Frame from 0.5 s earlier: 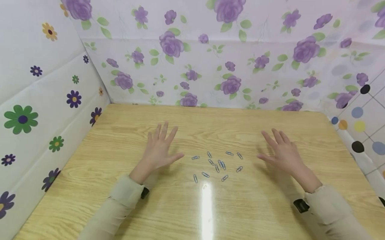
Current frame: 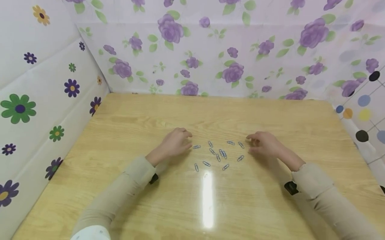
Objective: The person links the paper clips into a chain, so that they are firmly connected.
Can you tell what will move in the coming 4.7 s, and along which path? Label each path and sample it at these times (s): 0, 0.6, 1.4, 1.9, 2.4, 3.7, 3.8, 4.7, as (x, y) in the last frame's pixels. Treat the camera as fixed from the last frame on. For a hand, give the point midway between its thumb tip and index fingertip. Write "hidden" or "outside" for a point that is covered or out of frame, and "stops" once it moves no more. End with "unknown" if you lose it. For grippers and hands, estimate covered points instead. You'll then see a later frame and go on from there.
blue paper clip: (197, 147) (197, 147) (201, 142) (205, 140) (208, 140) (212, 140) (213, 140) (216, 143)
blue paper clip: (241, 145) (241, 144) (238, 145) (239, 141) (228, 142) (217, 140) stops
left hand: (190, 140) (193, 147) (197, 141) (201, 138) (206, 137) (210, 138) (210, 136) (211, 140)
right hand: (244, 144) (240, 145) (239, 146) (238, 142) (227, 143) (217, 141) stops

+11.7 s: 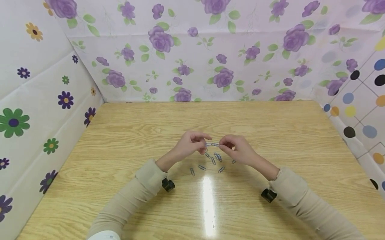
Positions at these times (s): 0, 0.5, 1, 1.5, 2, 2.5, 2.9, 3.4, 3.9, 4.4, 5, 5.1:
blue paper clip: hidden hidden (225, 145) (225, 147) (225, 142) (220, 141) (218, 140) stops
right hand: (217, 146) (216, 147) (225, 143) (223, 147) (223, 142) (221, 142) (218, 140) (220, 140) (218, 140) (218, 139) (224, 143) (227, 145)

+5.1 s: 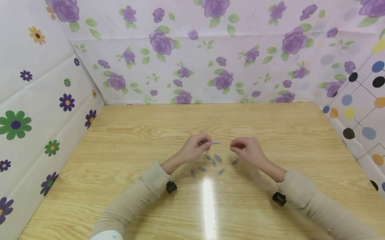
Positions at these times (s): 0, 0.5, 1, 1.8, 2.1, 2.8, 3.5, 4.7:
blue paper clip: (235, 162) (235, 162) (236, 163) (235, 156) (233, 150) (229, 145) (224, 148) (224, 149)
right hand: (227, 147) (233, 158) (233, 163) (231, 154) (230, 148) (228, 145) (223, 145) (223, 144)

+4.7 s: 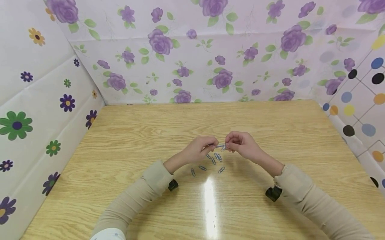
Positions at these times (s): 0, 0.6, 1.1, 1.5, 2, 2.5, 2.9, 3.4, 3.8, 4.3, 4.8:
blue paper clip: (223, 147) (225, 146) (223, 146) (221, 146) (220, 145) (217, 144) stops
blue paper clip: (220, 157) (220, 157) (220, 157) (220, 157) (220, 157) (220, 157) (220, 157) (219, 157) (224, 157) (227, 157) (230, 153)
right hand: (223, 143) (225, 142) (223, 144) (221, 144) (221, 144) (221, 148) (218, 155) (217, 157) (220, 156) (225, 155) (229, 151)

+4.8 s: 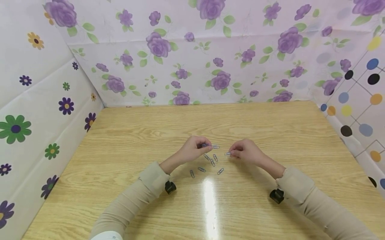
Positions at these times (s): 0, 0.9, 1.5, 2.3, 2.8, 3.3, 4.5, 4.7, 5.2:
blue paper clip: (229, 154) (221, 146) (220, 146) (219, 149) (217, 151) (216, 150) (213, 148) (210, 146) (204, 141)
left hand: (209, 148) (212, 148) (211, 147) (207, 147) (212, 150) (211, 150) (208, 147) (207, 146) (200, 142)
right hand: (227, 152) (222, 147) (222, 148) (220, 150) (217, 151) (220, 151) (221, 169) stops

